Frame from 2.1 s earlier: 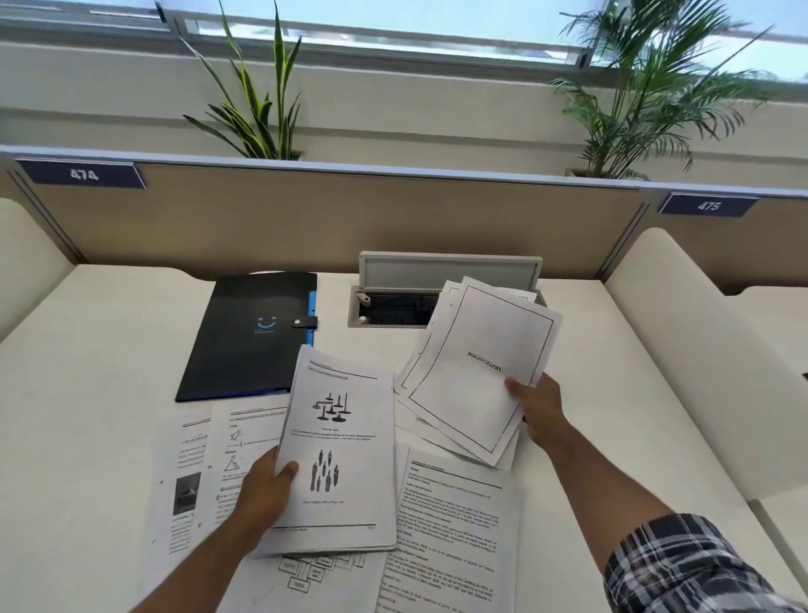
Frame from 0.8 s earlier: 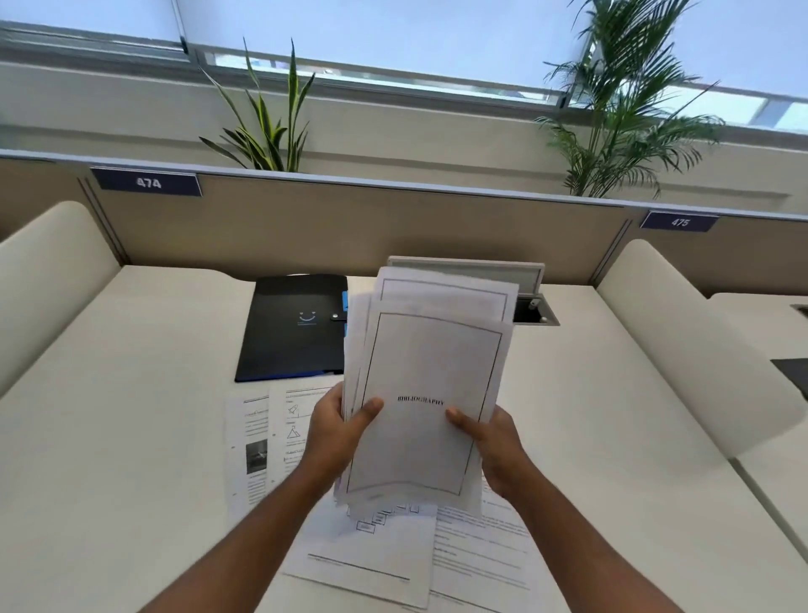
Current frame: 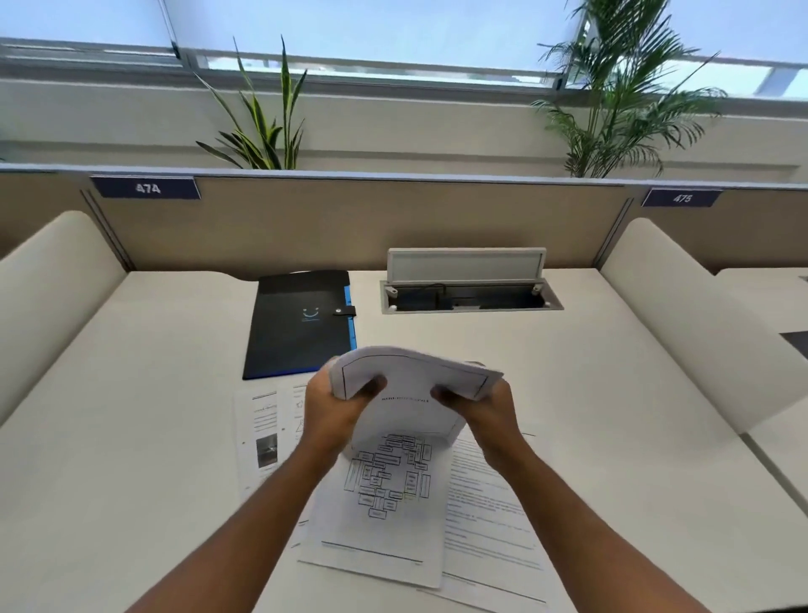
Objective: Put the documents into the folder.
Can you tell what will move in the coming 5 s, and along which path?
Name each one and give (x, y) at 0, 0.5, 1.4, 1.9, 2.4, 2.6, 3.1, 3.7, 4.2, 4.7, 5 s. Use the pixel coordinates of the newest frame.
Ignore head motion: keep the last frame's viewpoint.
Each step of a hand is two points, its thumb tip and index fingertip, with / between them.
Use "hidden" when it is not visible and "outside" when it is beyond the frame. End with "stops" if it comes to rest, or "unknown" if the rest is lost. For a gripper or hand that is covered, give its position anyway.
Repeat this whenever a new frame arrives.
paper stack with Bibliography cover: (408, 396) (425, 386) (439, 379) (456, 351) (420, 369) (430, 372) (424, 386) (423, 401) (422, 389) (427, 395) (430, 396)
left hand: (387, 381)/(362, 352) (411, 377)/(381, 353) (418, 373)/(399, 355) (393, 392)/(367, 384) (344, 375)/(334, 367) (352, 369)/(338, 355) (363, 403)/(347, 389) (347, 414)/(351, 378) (343, 397)/(331, 386) (360, 408)/(339, 399) (362, 406)/(343, 396)
right hand: (432, 394)/(443, 371) (452, 373)/(457, 351) (456, 369)/(462, 358) (474, 370)/(474, 362) (503, 370)/(504, 356) (488, 373)/(495, 357) (470, 396)/(476, 387) (494, 406)/(482, 359) (476, 390)/(482, 381) (478, 407)/(487, 397) (483, 398)/(494, 387)

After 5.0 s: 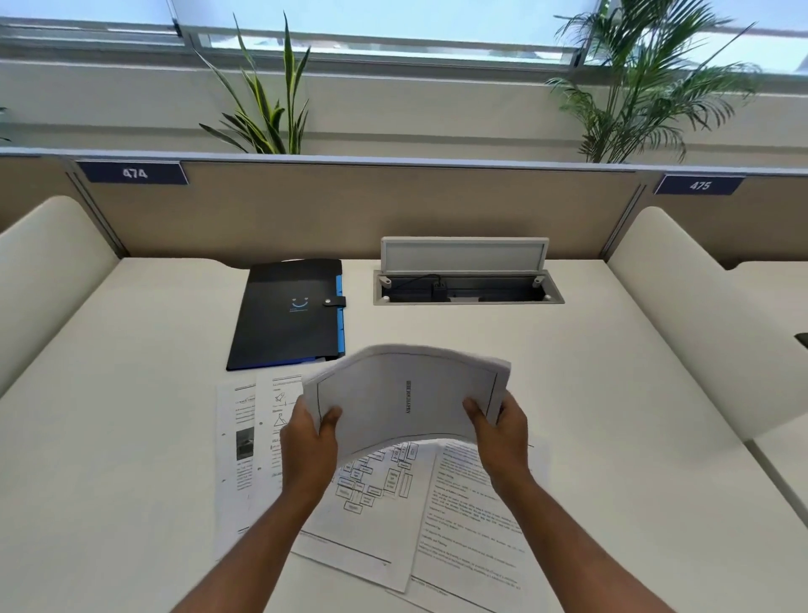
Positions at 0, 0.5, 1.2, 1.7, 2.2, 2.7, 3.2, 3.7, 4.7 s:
paper stack with Bibliography cover: (408, 396) (420, 368) (410, 392) (411, 390) (413, 379) (465, 453) (466, 459) (462, 462) (450, 407)
sheet with block diagram: (369, 482) (369, 482) (369, 482) (369, 482) (369, 482) (367, 471) (375, 459) (355, 442) (306, 410)
sheet with small sketches: (273, 420) (273, 420) (273, 420) (273, 420) (273, 420) (273, 420) (273, 420) (340, 418) hidden
left hand: (337, 404)/(318, 393) (358, 410)/(336, 395) (355, 387)/(349, 372) (357, 390)/(355, 381) (354, 369)/(355, 365) (354, 478)/(310, 452) (371, 484)/(341, 464) (332, 469)/(302, 453) (261, 444)/(259, 432)
right hand: (465, 399)/(476, 388) (449, 384)/(461, 371) (453, 371)/(488, 328) (453, 366)/(500, 312) (452, 388)/(452, 382) (492, 472)/(495, 462) (494, 476)/(495, 467) (493, 475)/(493, 467) (475, 426)/(474, 418)

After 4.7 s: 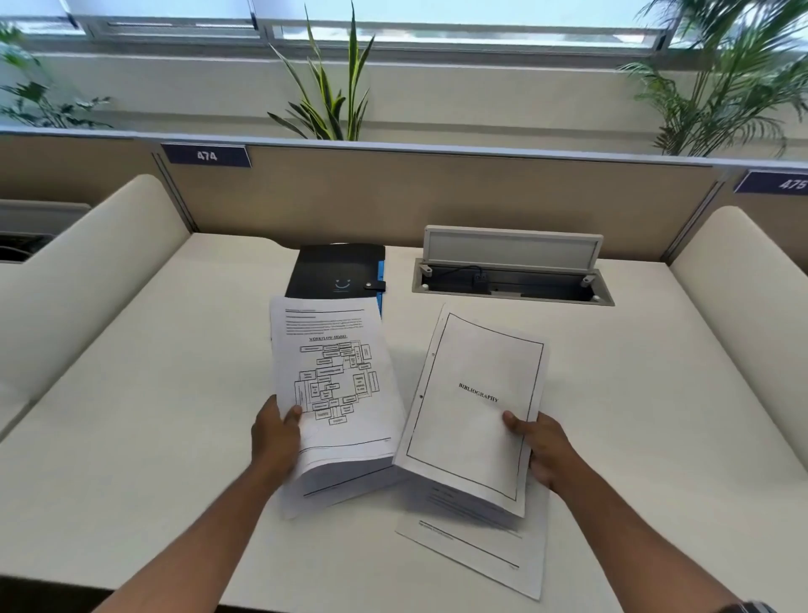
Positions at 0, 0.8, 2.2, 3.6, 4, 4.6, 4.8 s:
paper stack with Bibliography cover: (477, 398) (475, 352) (423, 389) (427, 369) (428, 387) (430, 393) (431, 393)
sheet with block diagram: (336, 382) (388, 329) hidden hidden hidden hidden hidden
left hand: (294, 409)/(294, 399) (389, 372)/(372, 359) (401, 385)/(381, 357) (350, 376)/(342, 365) (357, 387)/(344, 372) (348, 392)/(336, 354) (345, 388)/(357, 353)
right hand: (500, 419)/(501, 412) (499, 378)/(495, 365) (440, 393)/(454, 372) (493, 386)/(497, 365) (481, 412)/(488, 395) (503, 398)/(524, 352) (510, 398)/(501, 359)

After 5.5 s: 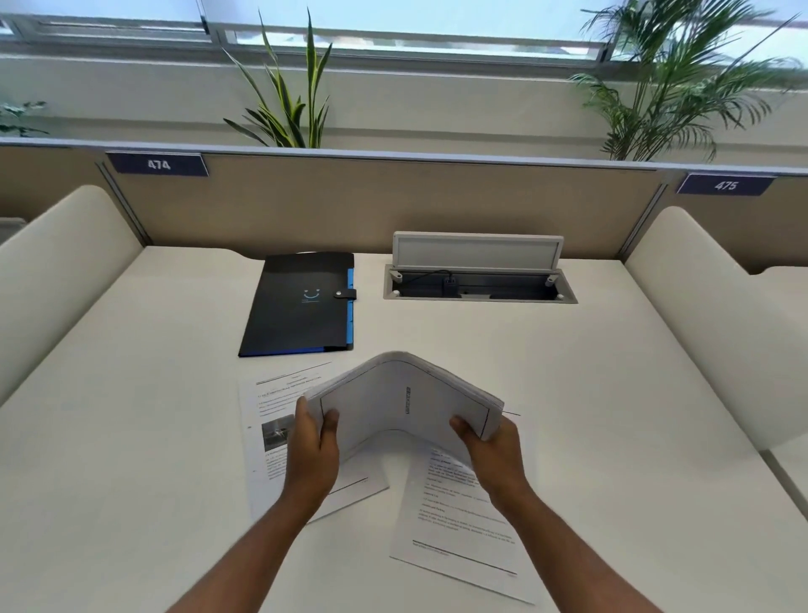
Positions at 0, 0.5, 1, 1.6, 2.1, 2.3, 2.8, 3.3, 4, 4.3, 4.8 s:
paper stack with Bibliography cover: (405, 398) (409, 393) (414, 370) (419, 352) (406, 375) (407, 376) (375, 367) (298, 454) (315, 456) (322, 448) (361, 449)
sheet with dark photo: (280, 437) (280, 437) (280, 437) (280, 437) (280, 437) (280, 437) (280, 437) (280, 437) (319, 439) (337, 416) hidden
sheet of dense text: (465, 493) (465, 493) (465, 493) (465, 493) (465, 493) (465, 493) (474, 494) (451, 469) (457, 473) (456, 470) (441, 479)
left hand: (333, 407)/(321, 390) (338, 410)/(315, 390) (353, 415)/(328, 395) (351, 342)/(353, 338) (358, 374)/(356, 361) (366, 379)/(354, 363) (319, 361)/(315, 357) (242, 450)/(241, 451) (270, 436)/(271, 430) (280, 425)/(285, 414) (318, 426)/(317, 415)
right hand: (453, 416)/(461, 407) (460, 406)/(474, 395) (454, 390)/(463, 380) (469, 344)/(475, 337) (458, 340)/(464, 304) (453, 345)/(467, 307) (470, 446)/(489, 434) (440, 449)/(488, 423) (461, 458)/(533, 432) (494, 448)/(508, 435) (427, 422)/(433, 424)

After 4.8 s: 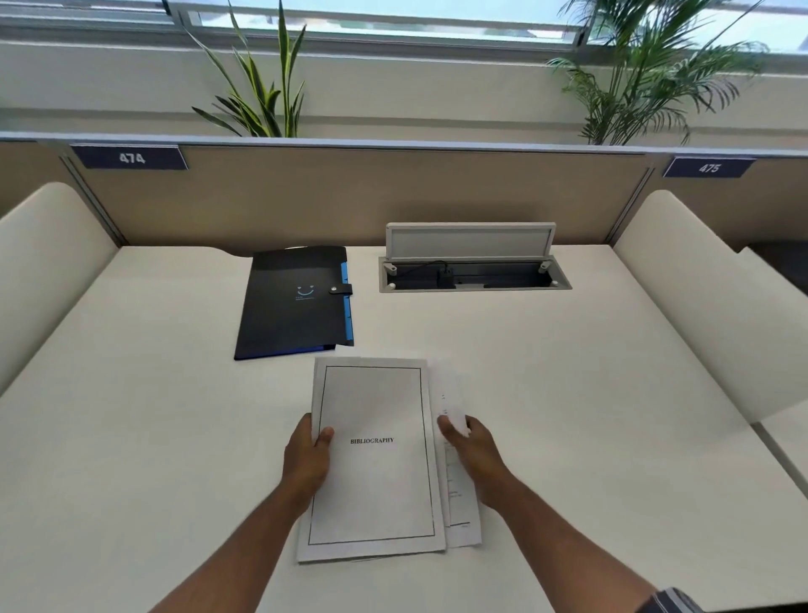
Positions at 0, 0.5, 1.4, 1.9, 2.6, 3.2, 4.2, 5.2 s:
paper stack with Bibliography cover: (372, 447) (399, 423) (413, 382) (421, 378) (420, 379) (420, 378) (431, 381) (432, 345)
left hand: (326, 428)/(323, 416) (351, 407)/(333, 393) (391, 378)/(349, 342) (398, 369)/(370, 344) (400, 372)/(378, 347) (401, 366)/(378, 346) (390, 394)/(371, 379) (359, 362)/(338, 347)
right hand: (438, 416)/(443, 417) (437, 427)/(442, 401) (443, 392)/(464, 351) (445, 360)/(463, 341) (441, 380)/(453, 360) (442, 374)/(451, 358) (460, 381)/(467, 391) (495, 349)/(507, 338)

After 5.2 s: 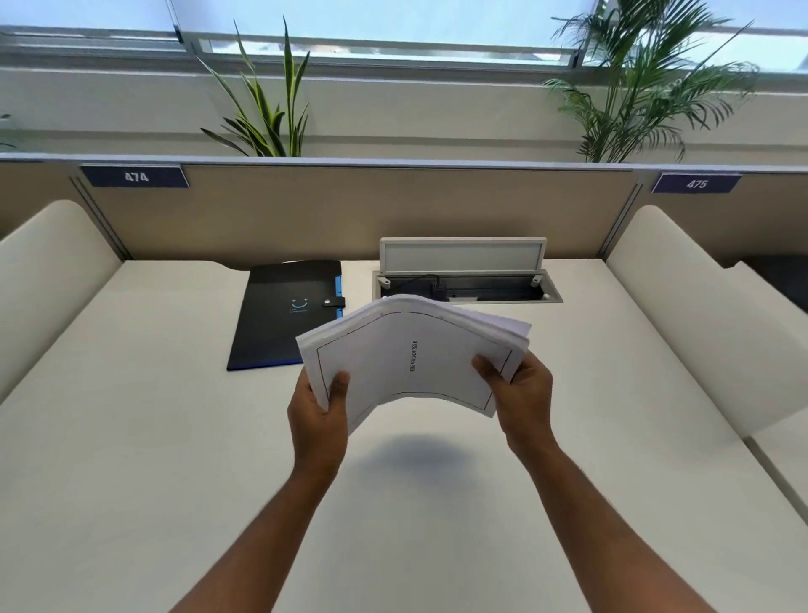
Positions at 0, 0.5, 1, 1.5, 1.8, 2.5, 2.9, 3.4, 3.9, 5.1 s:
paper stack with Bibliography cover: (412, 355) (408, 395) (409, 402) (408, 405) (415, 406) (434, 366) (468, 365) (483, 363) (477, 353) (509, 349)
left hand: (340, 371)/(322, 357) (338, 399)/(323, 384) (327, 400)/(337, 368) (329, 402)/(305, 372) (329, 405)/(329, 388) (365, 396)/(354, 382) (412, 347)/(381, 322) (435, 354)/(438, 345) (431, 366)/(433, 362) (477, 353)/(466, 355)
right hand: (474, 360)/(485, 349) (464, 401)/(471, 384) (491, 397)/(470, 356) (461, 404)/(482, 370) (473, 399)/(477, 395) (468, 389)/(471, 381) (507, 355)/(511, 344) (505, 361)/(521, 347) (503, 368)/(507, 361) (545, 361)/(556, 360)

